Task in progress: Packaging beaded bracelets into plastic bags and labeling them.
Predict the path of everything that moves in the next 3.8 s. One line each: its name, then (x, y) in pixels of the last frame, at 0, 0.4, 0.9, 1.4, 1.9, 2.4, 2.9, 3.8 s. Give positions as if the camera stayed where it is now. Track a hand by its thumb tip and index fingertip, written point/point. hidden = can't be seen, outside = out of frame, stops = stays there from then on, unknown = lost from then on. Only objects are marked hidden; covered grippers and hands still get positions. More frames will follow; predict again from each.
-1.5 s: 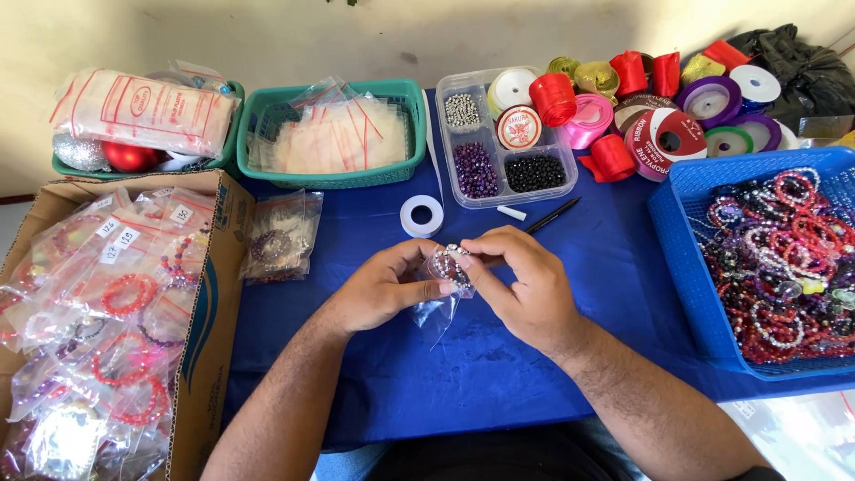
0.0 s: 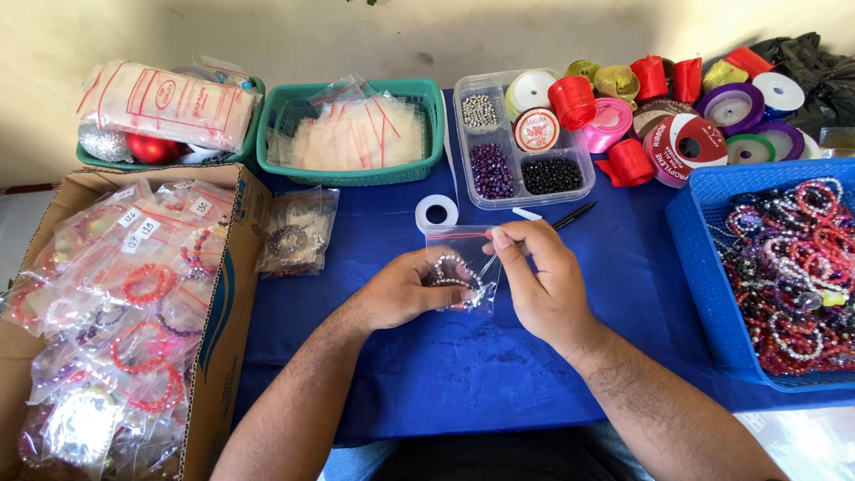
left hand: (462, 298)/(465, 282) (455, 264)/(465, 255) (438, 243)/(460, 247) (437, 243)/(451, 248) (446, 257)/(451, 252) (448, 260)/(464, 258) (447, 263)/(458, 261) (424, 238)/(437, 244)
right hand: (500, 238)/(494, 234) (493, 246)/(489, 244) (491, 246)/(489, 247) (485, 255)/(488, 252) (482, 257)/(483, 257) (473, 266)/(477, 263) (473, 270)/(474, 269) (492, 245)/(478, 253)

